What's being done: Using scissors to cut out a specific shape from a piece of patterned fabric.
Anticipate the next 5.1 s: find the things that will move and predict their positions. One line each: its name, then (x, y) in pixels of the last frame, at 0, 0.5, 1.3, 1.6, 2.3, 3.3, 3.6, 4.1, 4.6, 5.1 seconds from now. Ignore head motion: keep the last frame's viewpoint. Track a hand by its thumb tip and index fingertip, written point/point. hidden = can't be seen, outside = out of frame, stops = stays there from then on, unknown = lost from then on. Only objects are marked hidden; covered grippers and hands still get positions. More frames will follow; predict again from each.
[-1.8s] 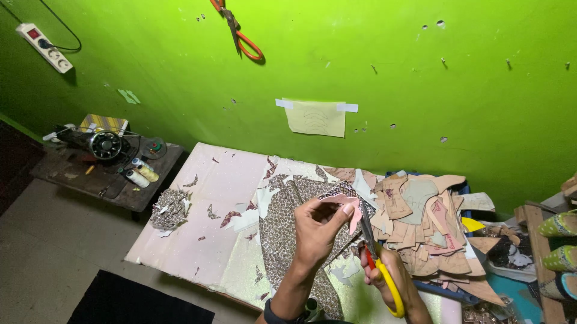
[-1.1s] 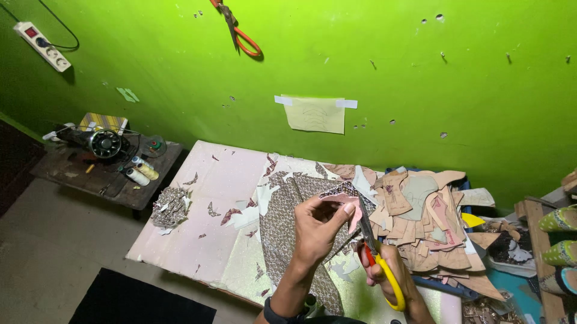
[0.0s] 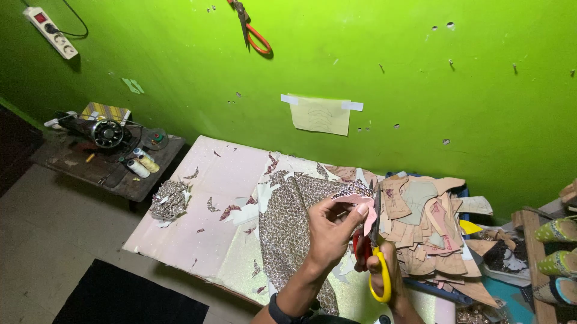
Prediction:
scissors with yellow and red handles: (374, 241) (373, 243) (412, 230) (412, 232) (376, 253) (379, 251) (382, 253) stops
small patterned fabric piece with pink template: (359, 200) (358, 200) (368, 222) (369, 221) (354, 210) (355, 213) (355, 217) (354, 222) (351, 228) (353, 230)
left hand: (364, 208)/(366, 201) (362, 208)/(363, 201) (367, 228)/(367, 225) (369, 226)/(369, 223) (354, 208)/(354, 202) (355, 212)/(357, 207) (356, 215)/(355, 210) (356, 221)/(351, 217) (354, 226)/(337, 211) (358, 228)/(341, 210)
right hand: (375, 262)/(360, 255) (365, 260)/(362, 262) (379, 237)/(390, 230) (378, 233)/(389, 230) (376, 263)/(367, 262) (377, 262)/(375, 266) (378, 268)/(378, 269) (387, 276)/(379, 275) (383, 278)/(386, 275) (382, 279)/(381, 268)

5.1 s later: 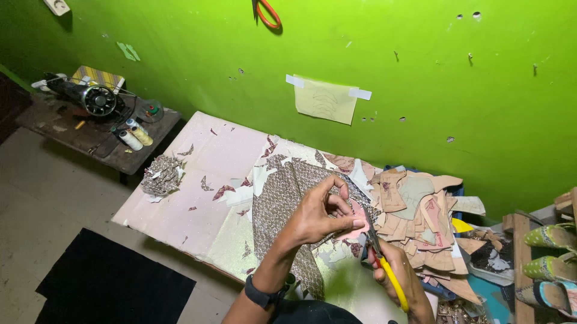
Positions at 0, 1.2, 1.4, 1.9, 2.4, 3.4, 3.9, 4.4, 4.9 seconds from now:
scissors with yellow and red handles: (378, 251) (377, 245) (377, 244) (404, 231) (394, 232) (376, 251) stops
left hand: (361, 221)/(345, 200) (362, 222)/(354, 206) (361, 225)/(354, 208) (362, 239)/(357, 225) (361, 216)/(358, 216) (358, 216)/(354, 217) (356, 221)/(353, 220) (361, 222)/(358, 220) (361, 223)/(358, 219)
right hand: (379, 272)/(376, 261) (378, 268)/(365, 256) (379, 263)/(368, 261) (370, 240)/(380, 230) (366, 235)/(375, 232) (373, 259)/(367, 260) (371, 265)/(374, 263) (376, 262)/(366, 256) (375, 262)/(364, 254)

